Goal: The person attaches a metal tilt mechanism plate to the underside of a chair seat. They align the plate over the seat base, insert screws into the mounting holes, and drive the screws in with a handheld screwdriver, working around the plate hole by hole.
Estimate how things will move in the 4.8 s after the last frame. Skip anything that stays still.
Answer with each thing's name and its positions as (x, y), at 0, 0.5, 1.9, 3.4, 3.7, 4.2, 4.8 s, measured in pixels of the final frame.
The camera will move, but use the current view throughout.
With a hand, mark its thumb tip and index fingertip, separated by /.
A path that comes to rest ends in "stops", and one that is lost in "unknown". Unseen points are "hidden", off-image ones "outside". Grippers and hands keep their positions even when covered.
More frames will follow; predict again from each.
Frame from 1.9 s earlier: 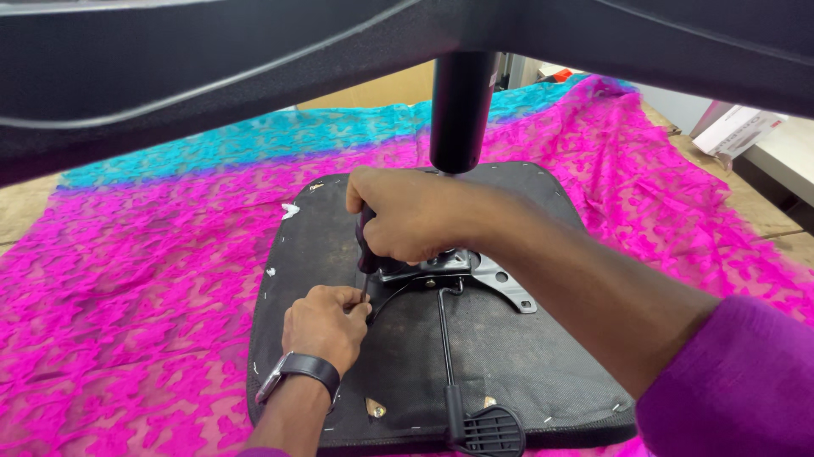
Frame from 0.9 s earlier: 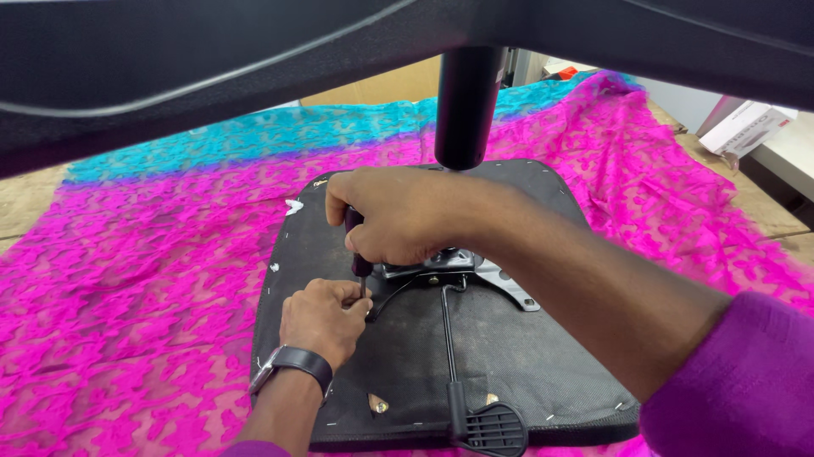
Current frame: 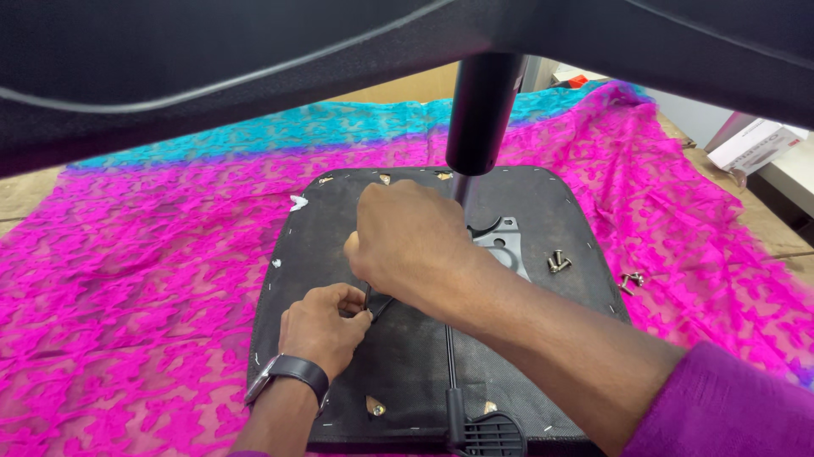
black-handled screwdriver: (368, 287) (370, 261) (355, 265) (364, 258) (365, 268) (359, 264) (351, 259)
right hand: (360, 237)/(386, 242) (397, 266)/(367, 240) (364, 250)/(357, 228) (376, 248)/(384, 239) (357, 233)/(384, 243) (353, 236)/(377, 244) (359, 259)/(366, 236)

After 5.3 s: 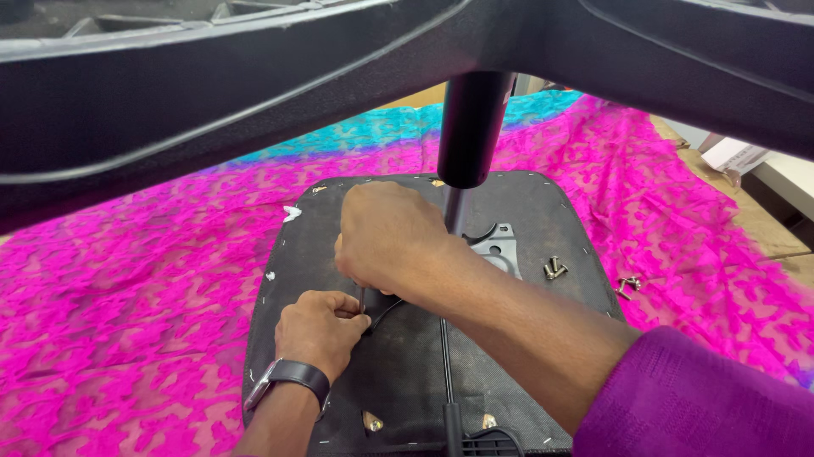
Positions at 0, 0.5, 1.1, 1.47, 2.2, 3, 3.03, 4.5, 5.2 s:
black-handled screwdriver: (361, 292) (370, 279) (356, 277) (367, 279) (353, 273) (367, 277) (368, 278) (342, 269) (344, 255)
right hand: (354, 246)/(374, 268) (381, 247)/(408, 248) (362, 258)/(386, 265) (369, 255)/(379, 262) (379, 273)/(355, 243) (370, 255)/(384, 273) (373, 255)/(387, 272) (336, 292)/(312, 241) (341, 263)/(326, 223)

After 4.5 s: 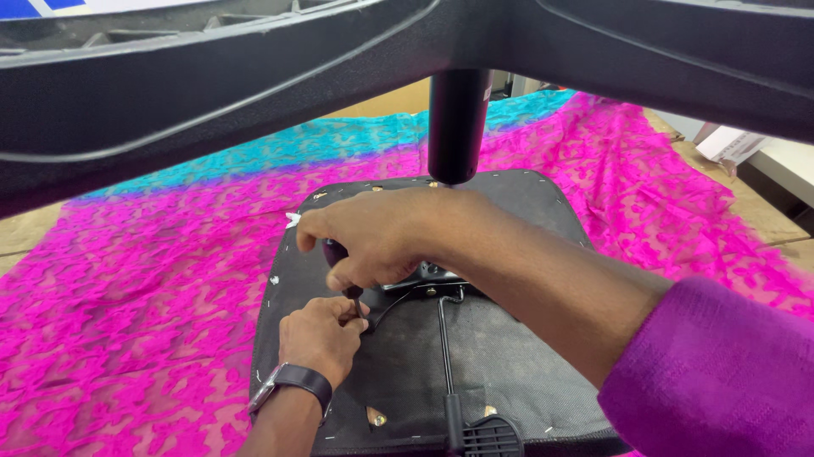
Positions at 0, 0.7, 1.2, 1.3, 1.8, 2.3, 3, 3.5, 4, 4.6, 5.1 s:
black-handled screwdriver: (342, 270) (344, 257) (359, 275) (360, 275) (353, 267) (358, 273) (338, 254) (352, 259) (343, 255) (343, 262) (343, 253)
left hand: (362, 322)/(363, 314) (361, 319)/(364, 305) (369, 310)/(362, 308) (368, 311)/(362, 306) (364, 305)/(366, 283) (380, 293)/(345, 283) (362, 277)/(337, 271) (366, 286)/(358, 255) (357, 283)/(347, 265) (359, 289)/(363, 254) (370, 270)/(340, 274)
right hand: (337, 292)/(313, 245) (341, 265)/(326, 227) (313, 217)/(367, 249) (327, 222)/(368, 243) (344, 264)/(329, 229) (323, 232)/(351, 231) (323, 240)/(309, 216) (326, 235)/(319, 210) (338, 218)/(315, 211) (324, 228)/(313, 209) (309, 212)/(320, 232)

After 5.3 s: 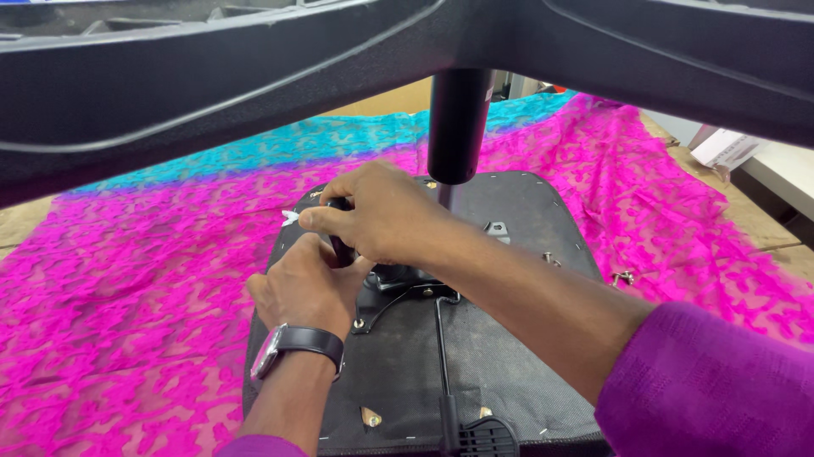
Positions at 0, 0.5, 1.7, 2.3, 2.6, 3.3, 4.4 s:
black-handled screwdriver: (342, 249) (334, 254) (327, 258) (346, 272) (353, 273) (338, 267) (349, 267)
left hand: (371, 260)/(338, 266) (351, 286)/(356, 259) (347, 288)/(352, 264) (373, 286)/(344, 281) (352, 285)/(352, 259) (366, 272)/(335, 269) (371, 292)/(359, 279)
right hand: (303, 222)/(327, 221) (328, 228)/(301, 212) (320, 252)/(293, 222) (309, 227)/(364, 257) (330, 248)/(345, 229) (286, 229)/(328, 234) (349, 276)/(358, 252)

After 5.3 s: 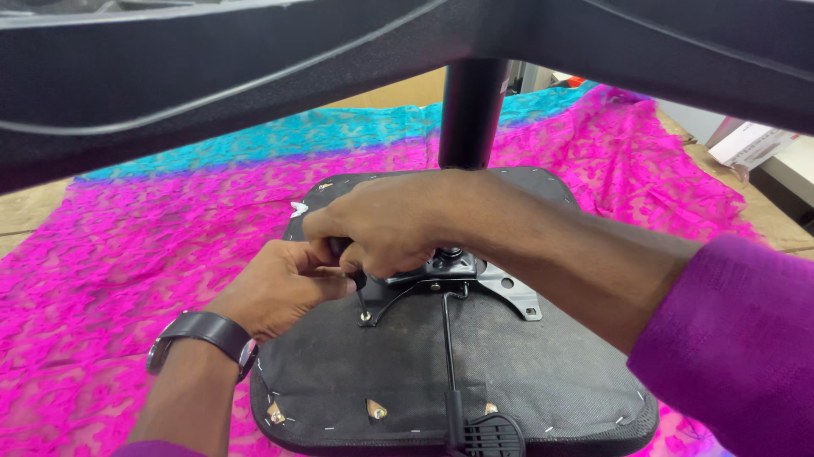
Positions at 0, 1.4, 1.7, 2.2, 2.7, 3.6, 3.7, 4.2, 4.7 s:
black-handled screwdriver: (348, 261) (331, 258) (350, 246) (361, 262) (329, 257) (348, 257) (343, 249) (353, 258) (350, 249)
left hand: (353, 286)/(352, 276) (356, 295)/(355, 278) (371, 282)/(350, 271) (370, 282)/(360, 259) (355, 290)/(351, 276) (356, 284)/(359, 264) (360, 282)/(357, 265) (381, 275)/(343, 275) (371, 268)/(353, 253)
right hand: (354, 275)/(342, 262) (347, 283)/(332, 267) (319, 260)/(357, 218) (357, 236)/(385, 250) (341, 282)/(322, 239) (362, 250)/(330, 240) (359, 253)/(320, 236) (318, 227)/(350, 220) (319, 230)/(342, 203)

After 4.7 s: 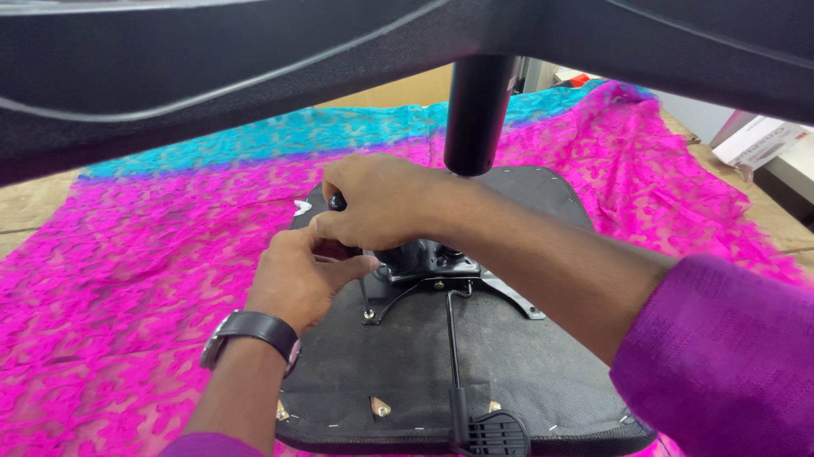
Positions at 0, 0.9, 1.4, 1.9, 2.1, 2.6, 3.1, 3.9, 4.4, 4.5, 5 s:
black-handled screwdriver: (350, 250) (351, 247) (342, 246) (348, 242) (352, 240) (346, 252) (355, 249) (348, 235) (354, 241) (357, 241) (367, 247)
left hand: (371, 269)/(353, 254) (378, 276)/(340, 270) (371, 272)/(333, 267) (361, 273)/(368, 255) (369, 270)/(355, 261) (369, 281)/(356, 252) (385, 272)/(343, 275) (382, 265)/(344, 264) (369, 275)/(376, 249) (365, 272)/(371, 254) (391, 272)/(358, 260)
right hand: (319, 231)/(343, 204) (318, 225)/(334, 196) (320, 231)/(323, 222) (337, 209)/(329, 199) (336, 196)/(325, 205) (329, 222)/(329, 193) (322, 206)/(326, 211) (331, 182)/(327, 203) (345, 189)/(332, 198) (353, 186)/(334, 199) (346, 204)/(348, 243)

